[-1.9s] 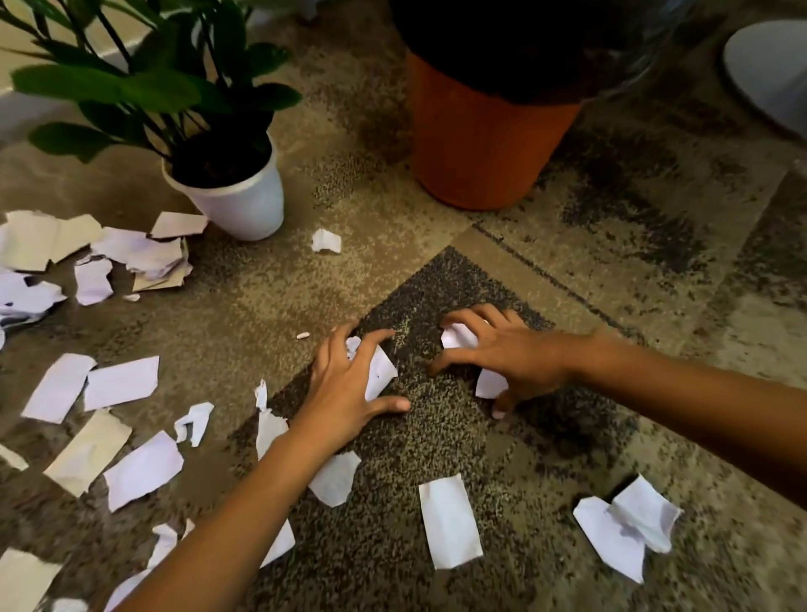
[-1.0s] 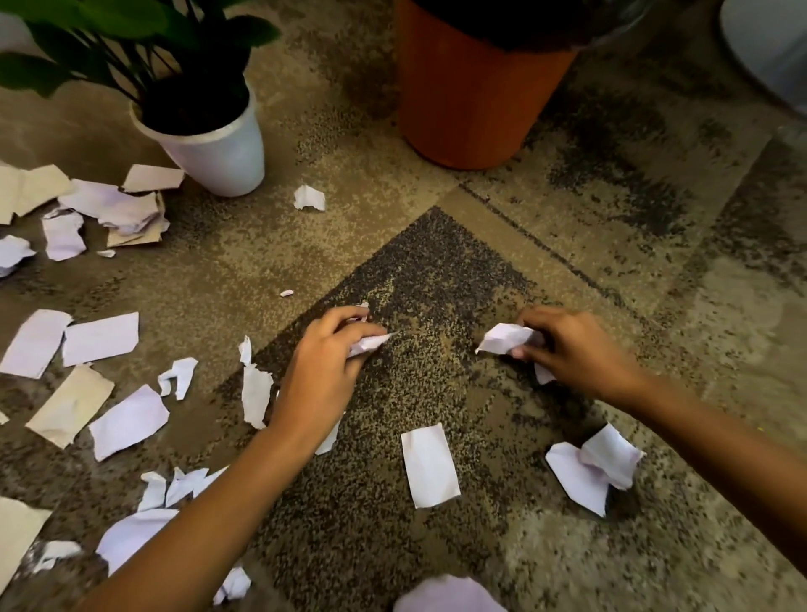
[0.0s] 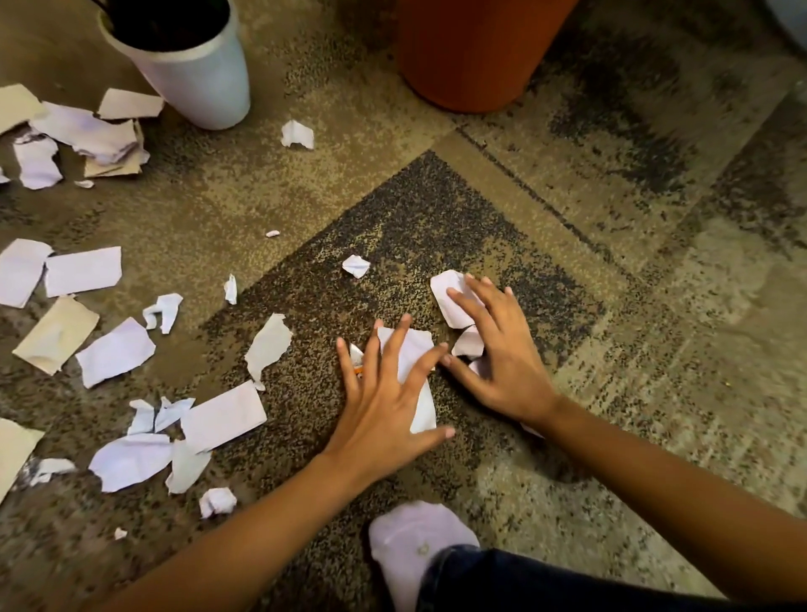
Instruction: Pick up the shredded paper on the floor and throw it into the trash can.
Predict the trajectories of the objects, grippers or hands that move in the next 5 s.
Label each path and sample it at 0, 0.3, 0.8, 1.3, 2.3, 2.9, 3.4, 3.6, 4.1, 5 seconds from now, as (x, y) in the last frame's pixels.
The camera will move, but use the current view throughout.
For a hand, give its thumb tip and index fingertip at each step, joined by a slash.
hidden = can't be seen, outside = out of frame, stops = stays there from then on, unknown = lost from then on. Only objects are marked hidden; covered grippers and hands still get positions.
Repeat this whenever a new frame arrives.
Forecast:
small bunch of white paper scraps: (406, 360) (393, 342) (372, 341) (388, 306) (381, 220) outside outside hidden hidden hidden
handful of white paper scraps: (462, 315) (475, 353) (485, 362) (447, 287) (481, 201) outside outside hidden hidden hidden
left hand: (455, 415)/(438, 338) (398, 367)/(410, 342) (393, 367)/(376, 326) (406, 333)/(391, 293) (368, 200)/(373, 181) outside outside outside outside (78, 343)/(62, 283)
right hand: (443, 351)/(448, 294) (467, 339)/(451, 333) (471, 400)/(469, 342) (437, 304)/(443, 264) (442, 202)/(453, 187) outside outside outside (186, 21)/outside (182, 329)/(185, 277)

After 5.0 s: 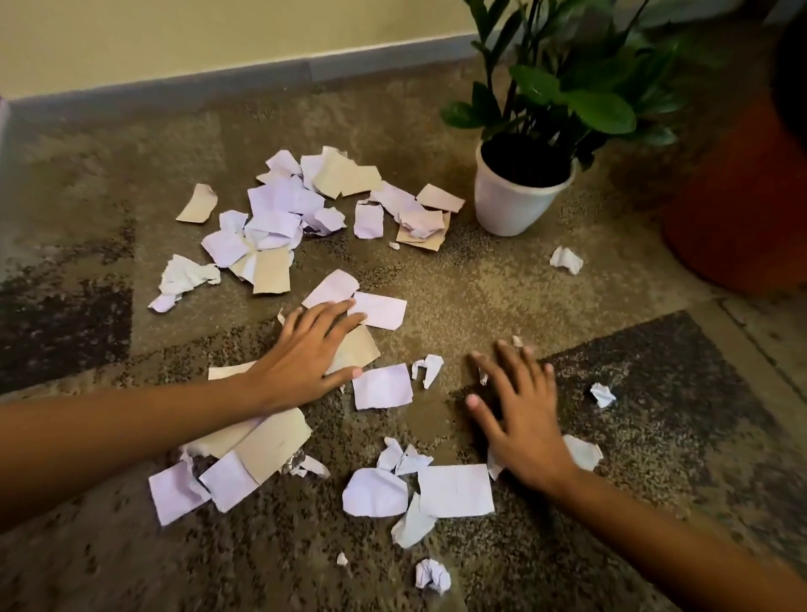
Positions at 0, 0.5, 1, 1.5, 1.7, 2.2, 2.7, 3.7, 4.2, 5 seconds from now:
bunch of white and tan paper scraps: (359, 448) (352, 445) (372, 450) (359, 417) (350, 426) (334, 431) (319, 423) (329, 435) (321, 417) (396, 323)
left hand: (363, 369)/(366, 317) (401, 373)/(416, 319) (381, 404)/(399, 353) (332, 443)/(337, 370) (311, 414)/(316, 338) (203, 500)/(245, 430) (208, 506)/(246, 422) (274, 523)/(301, 447) (301, 459)/(325, 409) (398, 301)/(415, 277)
right hand: (463, 398)/(467, 351) (315, 538)/(305, 467) (394, 593)/(392, 504) (452, 414)/(488, 368) (422, 438)/(431, 397) (423, 460)/(452, 414) (395, 408)/(426, 352) (370, 489)/(373, 408) (324, 441)/(331, 373) (432, 313)/(428, 294)

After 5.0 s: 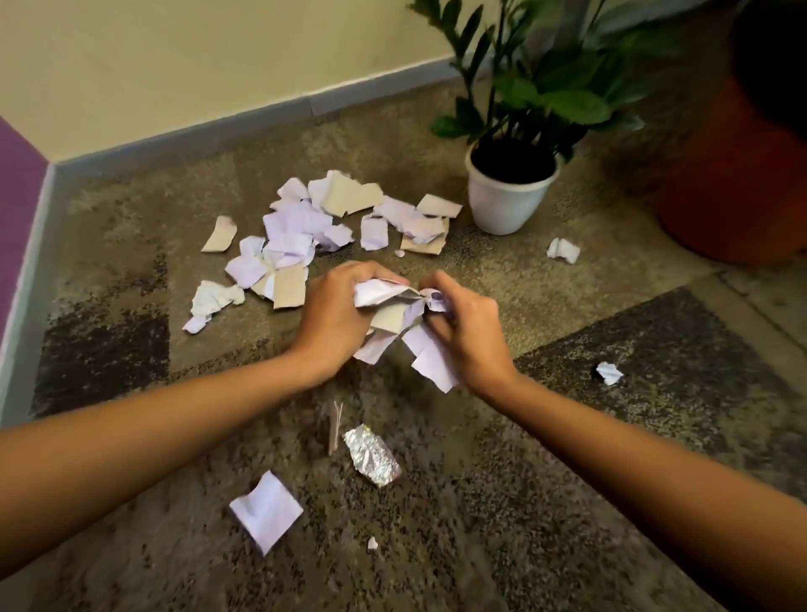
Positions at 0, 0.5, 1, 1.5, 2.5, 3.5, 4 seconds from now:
bunch of white and tan paper scraps: (403, 322) outside outside outside hidden hidden hidden
large bunch of lilac and tan paper scraps: (305, 221) (305, 221) (305, 221) (305, 221) (305, 221) (318, 246) (306, 260)
left hand: (402, 297)/(414, 274) outside outside outside (354, 265)/(368, 257) (270, 262)/(258, 247) (268, 261)/(259, 248)
right hand: (434, 307)/(428, 290) outside outside outside (414, 248)/(406, 251) (305, 236)/(292, 177) (299, 251)/(279, 228)

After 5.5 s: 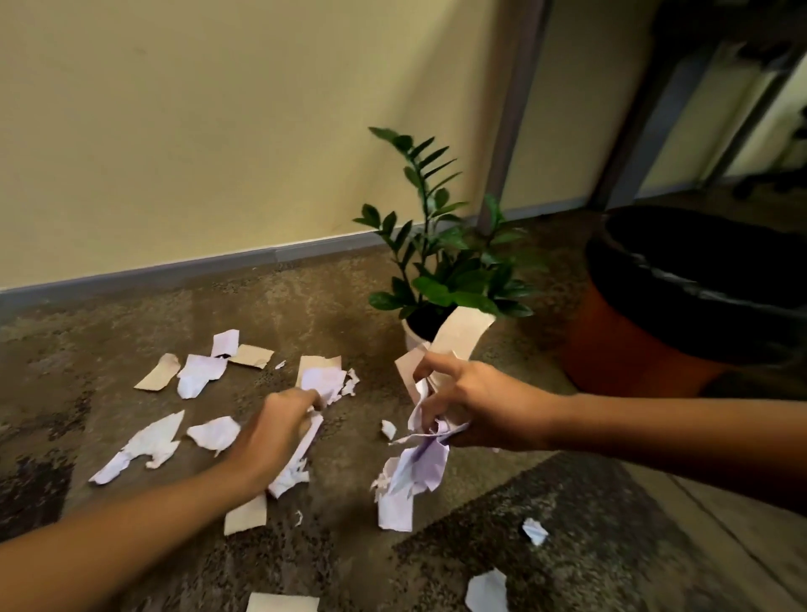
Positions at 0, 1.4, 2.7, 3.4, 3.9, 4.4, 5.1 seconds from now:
large bunch of lilac and tan paper scraps: (426, 416) (694, 245) hidden hidden hidden hidden hidden
bunch of tan paper pieces: hidden hidden (248, 517) (244, 489) (238, 463) (240, 453) (249, 448)
tan card with lilac paper scraps: (322, 377) (322, 377) (322, 377) (322, 377) (322, 377) (315, 376) (361, 432)
lilac rectangular paper piece: (303, 442) hidden (300, 433) (300, 433) (300, 433) (300, 431) (304, 425)
left hand: (308, 414)/(320, 406) (718, 218)/(758, 235) (281, 463)/(280, 476) (272, 547)/(262, 476) (296, 480)/(303, 431) (261, 477)/(288, 433) (282, 461)/(318, 421)
right hand: (434, 439)/(415, 427) (708, 258)/(717, 238) (428, 491)/(401, 478) (454, 407)/(466, 381) (328, 498)/(331, 455) (302, 393)/(306, 368) (368, 469)/(336, 434)

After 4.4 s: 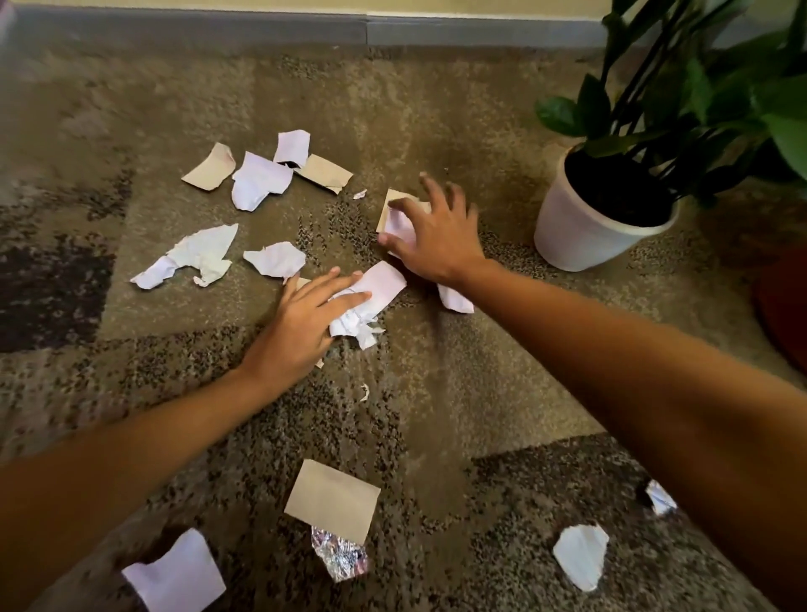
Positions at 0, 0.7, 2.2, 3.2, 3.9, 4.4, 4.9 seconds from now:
bunch of tan paper pieces: (303, 297) (314, 293) (325, 290) outside hidden hidden hidden
tan card with lilac paper scraps: (401, 221) (450, 310) (461, 413) outside outside hidden hidden
lilac rectangular paper piece: (376, 288) (382, 282) (364, 263) (380, 297) stops
left hand: (324, 329)/(363, 287) (350, 318)/(401, 282) (322, 296)/(352, 275) unknown
right hand: (385, 240)/(395, 207) (456, 358)/(422, 304) (459, 439)/(447, 407) outside outside outside outside

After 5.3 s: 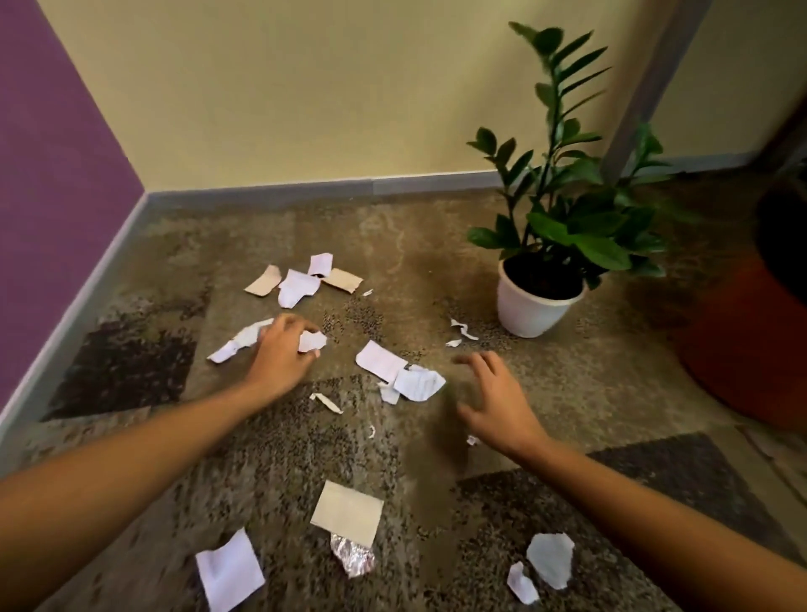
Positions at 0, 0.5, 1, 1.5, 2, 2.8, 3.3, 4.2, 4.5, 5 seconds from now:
bunch of white, lilac and tan scraps: (299, 285) (299, 285) (284, 295) (298, 277) (319, 278) (336, 297) (338, 303) (304, 324) (313, 355) (320, 355)
lilac rectangular paper piece: (381, 361) (375, 358) (369, 354) (367, 355) (367, 356) (366, 355) (366, 355) (367, 354) (367, 354) (374, 356)
left hand: (310, 351)/(308, 329) (297, 350)/(274, 313) (253, 303)/(271, 296) (336, 276)/(301, 254) (339, 270)/(337, 261) (369, 272)/(361, 271) (368, 289)/(354, 283) (317, 290)/(299, 293) (331, 329)/(317, 324) (336, 328)/(320, 329)
right hand: (450, 407)/(449, 361) (361, 379)/(366, 342) (382, 355)/(386, 354) (380, 357)/(384, 356) (379, 358)/(383, 356) (379, 360)/(383, 357) (379, 359)/(383, 357) (378, 358)/(382, 357) (379, 356)/(382, 355) (390, 361)/(391, 355)

